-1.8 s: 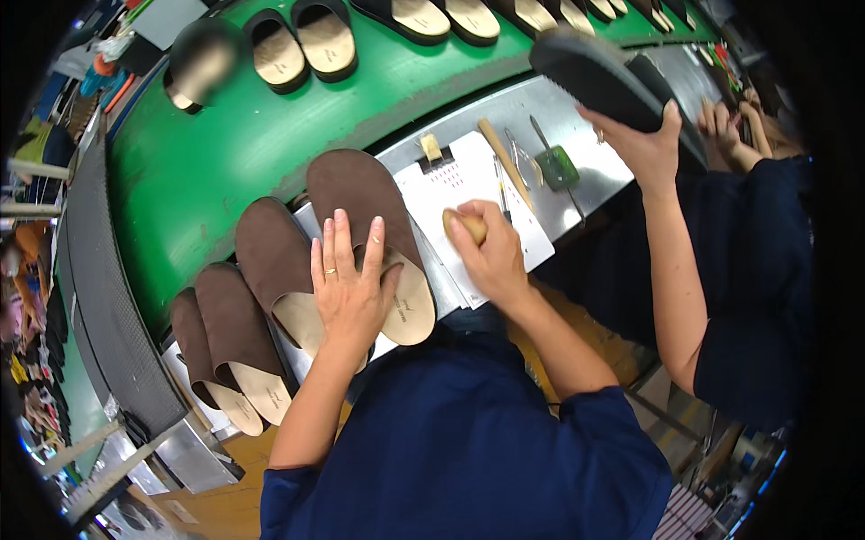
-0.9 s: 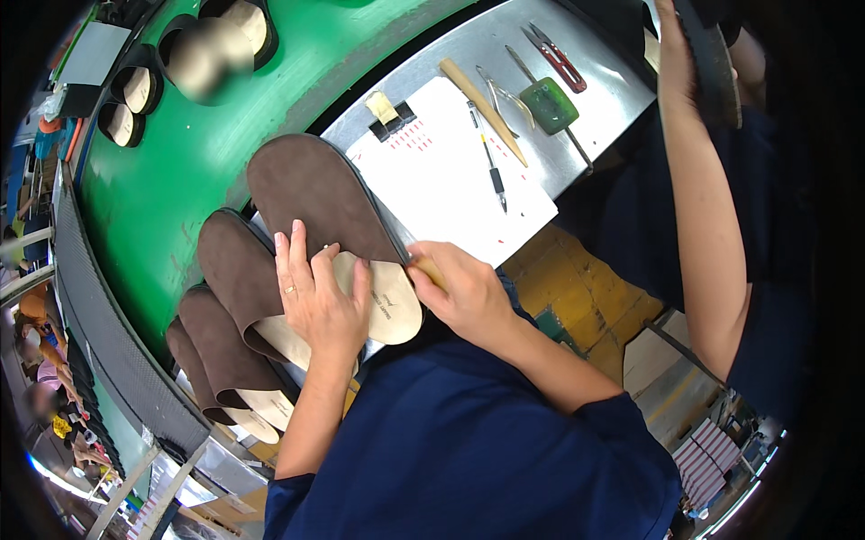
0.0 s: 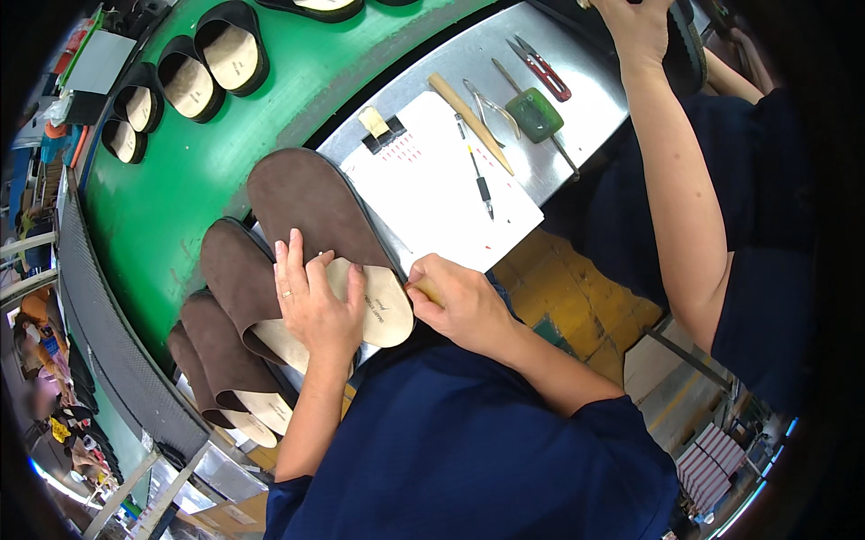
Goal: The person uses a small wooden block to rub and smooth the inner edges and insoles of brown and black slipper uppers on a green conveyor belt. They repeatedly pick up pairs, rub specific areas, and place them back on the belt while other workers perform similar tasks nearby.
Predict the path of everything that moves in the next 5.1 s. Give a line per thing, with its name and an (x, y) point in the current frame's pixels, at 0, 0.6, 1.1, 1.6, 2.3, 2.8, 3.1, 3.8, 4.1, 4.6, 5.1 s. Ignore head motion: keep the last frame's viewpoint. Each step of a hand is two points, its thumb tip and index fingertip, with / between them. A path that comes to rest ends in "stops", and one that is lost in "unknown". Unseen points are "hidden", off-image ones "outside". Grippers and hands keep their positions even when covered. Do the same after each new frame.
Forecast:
small tan wedge block: (427, 289) (439, 231) (437, 224) stops
brown suede slipper: (328, 243) (328, 243) (328, 243) (321, 285) (298, 214) (313, 217) (326, 205) (348, 243) (344, 250) (317, 285) (317, 285)
brown suede slipper: (251, 294) (251, 294) (266, 281) (223, 305) (190, 327) (203, 337) (218, 320) (231, 338) (230, 338) (290, 351) (138, 343)
left hand: (351, 266)/(329, 258) (335, 289)/(318, 280) (315, 272)/(313, 292) (300, 342)/(269, 330) (292, 354)/(242, 337) (263, 386)/(219, 359) (266, 343)/(235, 317) (258, 382)/(227, 351) (260, 388)/(229, 353) (262, 418)/(255, 363) (167, 394)/(174, 318)
right hand: (411, 284)/(416, 270) (432, 228)/(440, 212) (401, 267)/(399, 239) (372, 253)/(336, 186) (350, 292)/(340, 216) (355, 262)/(320, 248) (375, 238)/(351, 209) (373, 261)/(376, 207) (368, 277)/(382, 213) (324, 351)/(228, 231) (247, 398)/(207, 397)

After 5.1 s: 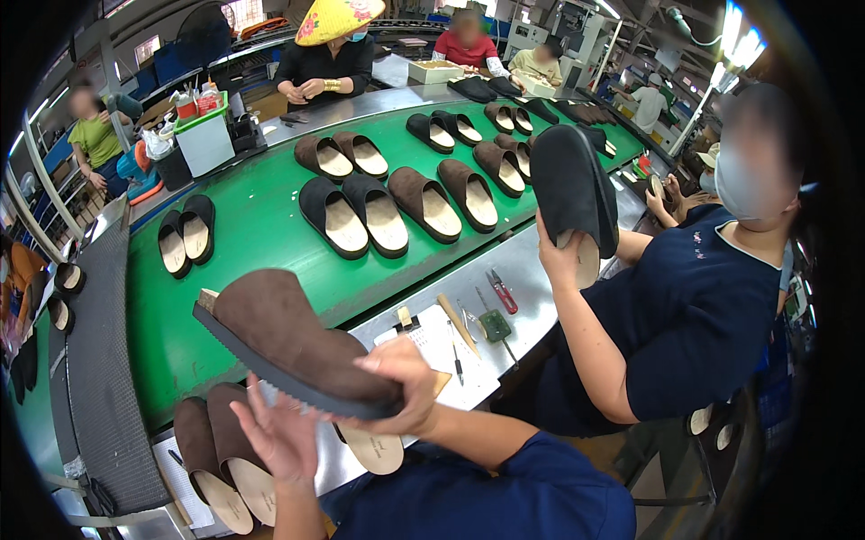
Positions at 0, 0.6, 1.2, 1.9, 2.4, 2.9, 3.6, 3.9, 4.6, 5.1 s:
small tan wedge block: (441, 382) (441, 382) (441, 382) (441, 382) (430, 380) (371, 422) (401, 385) stops
brown suede slipper: (291, 344) (229, 375) (244, 403) (254, 403) (265, 400) (274, 380) (270, 393) (269, 392) (278, 377) (267, 367)
silver metal nippers: (470, 319) (470, 319) (470, 319) (470, 319) (470, 319) (470, 319) (470, 319) (463, 312) (383, 360) (325, 421)
left hand: (226, 409)/(267, 366) (192, 404)/(222, 357) (208, 419)/(229, 381) (218, 412)/(242, 379) (232, 406)/(258, 380) (247, 398)/(262, 369) (241, 408)/(264, 382) (240, 407)/(262, 383) (249, 388)/(271, 365) (253, 401)/(250, 369)
right hand: (330, 411)/(365, 360) (461, 365)/(467, 357) (495, 315)/(496, 307) (481, 346)/(482, 338) (445, 376)/(453, 362) (375, 421)/(371, 393) (441, 366)/(448, 348) (464, 313)/(470, 308) (378, 376)/(362, 365) (301, 430)/(295, 422)

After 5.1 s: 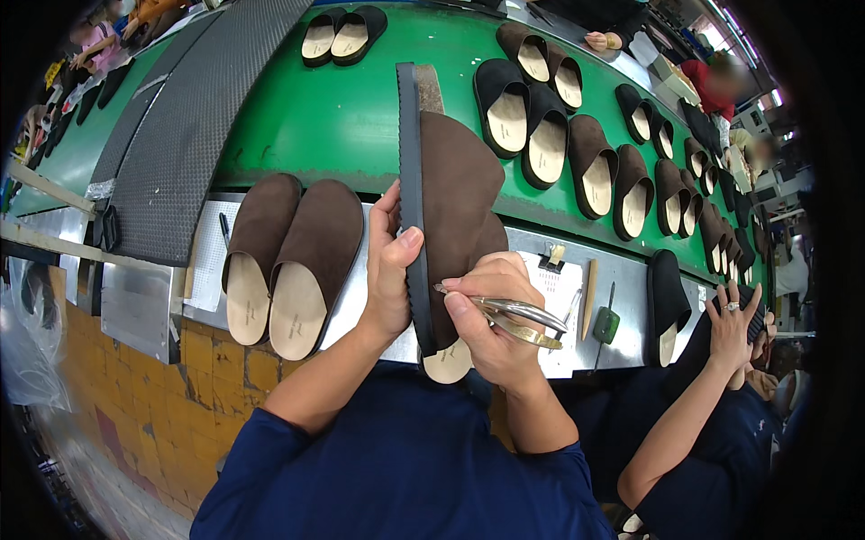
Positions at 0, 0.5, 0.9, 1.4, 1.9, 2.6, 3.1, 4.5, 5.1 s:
brown suede slipper: (466, 300) (466, 300) (466, 300) (466, 300) (466, 300) (480, 288) (471, 250) (240, 14) (240, 14)
brown suede slipper: (443, 202) (473, 207) (478, 208) (425, 242) (426, 228) (414, 280) (400, 219) (204, 39) (204, 39)
silver metal nippers: (507, 315) (518, 327) (520, 343) (558, 288) (562, 297) (568, 309) stops
black suede slipper: (322, 36) (322, 36) (322, 36) (322, 36) (322, 36) (322, 36) (322, 36) (325, 60) (419, 251)
black suede slipper: (357, 34) (357, 34) (357, 34) (357, 34) (357, 34) (357, 34) (357, 34) (373, 73) (479, 272)
left hand: (407, 227)/(409, 190) (432, 239)/(429, 195) (438, 235)/(435, 195) (383, 206)/(431, 217) (384, 195)/(422, 212) (403, 278)/(380, 254) (427, 249)/(400, 263) (343, 57)/(339, 60) (445, 296)/(444, 287)
right hand: (445, 298)/(454, 287) (453, 316)/(461, 304) (457, 321)/(466, 309) (549, 299)/(548, 318) (526, 280)/(537, 274) (472, 317)/(500, 273) (519, 297)/(523, 272) (485, 297)/(492, 276) (487, 301)/(515, 276)

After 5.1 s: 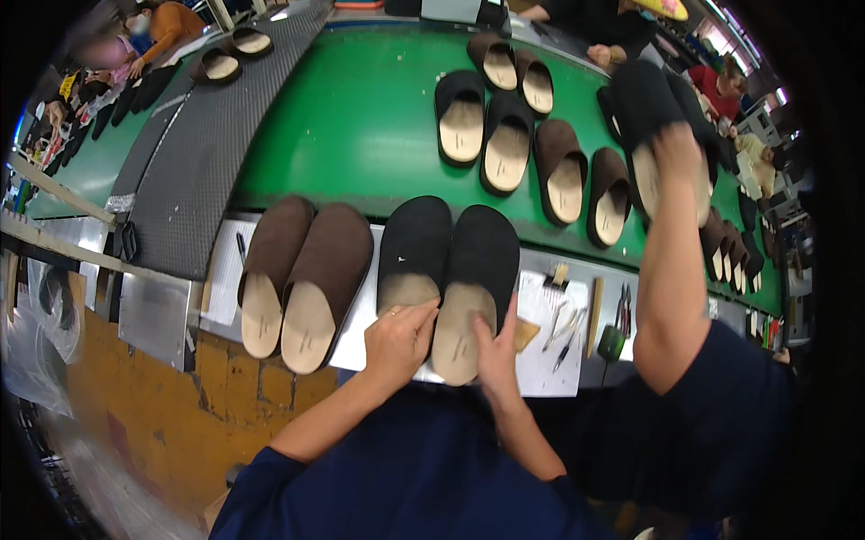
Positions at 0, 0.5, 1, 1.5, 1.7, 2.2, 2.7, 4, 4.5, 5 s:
black suede slipper: (412, 270) (413, 282) (410, 282) (412, 284) (414, 262) (420, 212) (388, 206) (406, 262) (400, 267) (422, 248)
black suede slipper: (474, 290) (476, 296) (474, 296) (477, 297) (492, 276) (523, 229) (485, 223) (500, 284) (521, 289) (537, 274)
left hand: (430, 311)/(430, 303) (392, 282)/(393, 271) (251, 208)/(232, 165) (404, 304)/(374, 277) (400, 269)/(419, 266) (395, 232)/(428, 225) (334, 201)/(393, 200) (363, 255)/(404, 244) (350, 257)/(386, 250) (358, 262)/(376, 260)
right hand: (475, 317)/(506, 294) (477, 325)/(508, 302) (477, 323)/(509, 299) (485, 317)/(495, 300) (510, 290)/(492, 284) (541, 255)/(523, 234) (541, 229)/(507, 209) (509, 300)/(480, 280) (548, 310)/(524, 290) (577, 321)/(555, 305)

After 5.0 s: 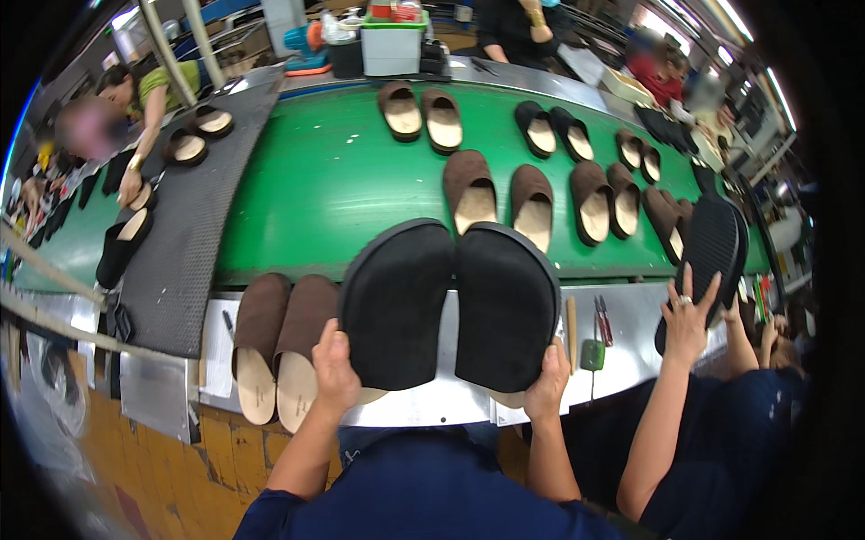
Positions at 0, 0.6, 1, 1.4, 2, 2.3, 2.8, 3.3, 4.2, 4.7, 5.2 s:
small tan wedge block: hidden hidden hidden (496, 364) (489, 387) (469, 441) (414, 416) (449, 441) (453, 438) (464, 449) (436, 424)
black suede slipper: (395, 308) (396, 312) (399, 317) (367, 376) (367, 461) (369, 466) (374, 468) (370, 466) (374, 469) (373, 470) (382, 472)
black suede slipper: (506, 310) (487, 323) (486, 331) (448, 345) stops
left hand: (337, 331)/(354, 326) (338, 330)/(361, 329) (337, 330)/(365, 330) (308, 354)/(337, 354) (336, 404)/(350, 418) (333, 410)/(339, 410) (351, 420)/(346, 429) (350, 426)/(342, 430) (356, 423)/(342, 429) (358, 426)/(343, 432) (368, 430)/(353, 432)
right hand: (552, 345)/(529, 335) (528, 348)/(501, 331) (526, 355)/(498, 338) (499, 351)/(504, 336) (494, 381)/(498, 371) (461, 432)/(464, 419) (426, 429)/(421, 414) (445, 448)/(440, 431) (446, 442)/(451, 430) (453, 445)/(464, 442) (434, 421)/(437, 401)

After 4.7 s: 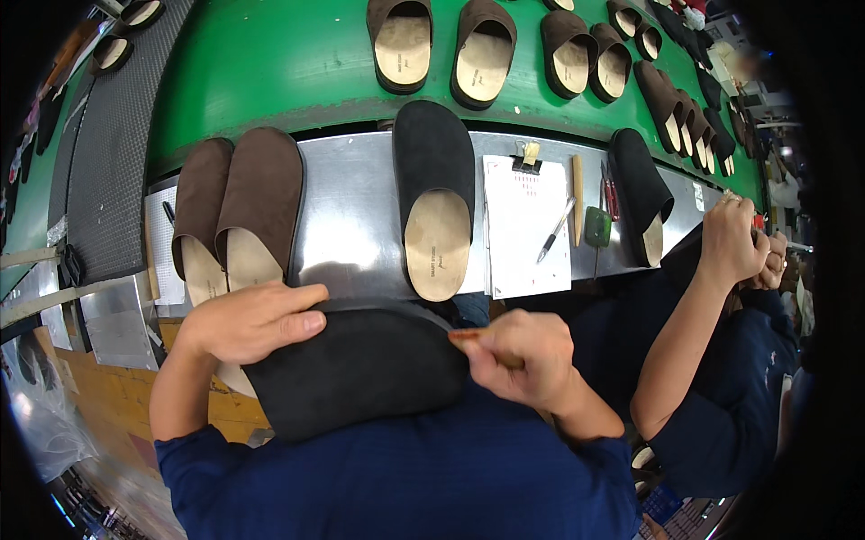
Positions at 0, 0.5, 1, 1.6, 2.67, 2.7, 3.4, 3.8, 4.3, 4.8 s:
small tan wedge block: (469, 337) (435, 308) (483, 326) hidden (519, 207) stops
black suede slipper: (354, 367) (364, 368) (365, 363) (370, 366) (355, 201) (352, 199) (54, 165) (69, 136) stops
black suede slipper: (435, 198) (435, 198) (435, 198) (435, 198) (426, 203) (424, 203) (69, 114) (80, 95) stops
brown suede slipper: outside outside outside outside outside outside outside outside outside (245, 27)
brown suede slipper: outside outside outside outside outside outside outside outside outside (316, 72)
left hand: (326, 317)/(311, 323) (341, 322)/(323, 322) (346, 318)/(323, 312) (358, 322)/(334, 316) (399, 225)/(376, 241) (394, 219)/(372, 235) (56, 105)/(56, 124) outside outside (239, 58)/(235, 41)
right hand: (456, 334)/(473, 332) (431, 303)/(438, 275) (462, 322)/(476, 311) (404, 308)/(390, 292) (467, 231)/(469, 206) (474, 228)/(473, 206) (428, 223)/(425, 214) (433, 225)/(432, 213) (437, 247)/(434, 230) (418, 211)/(424, 176)

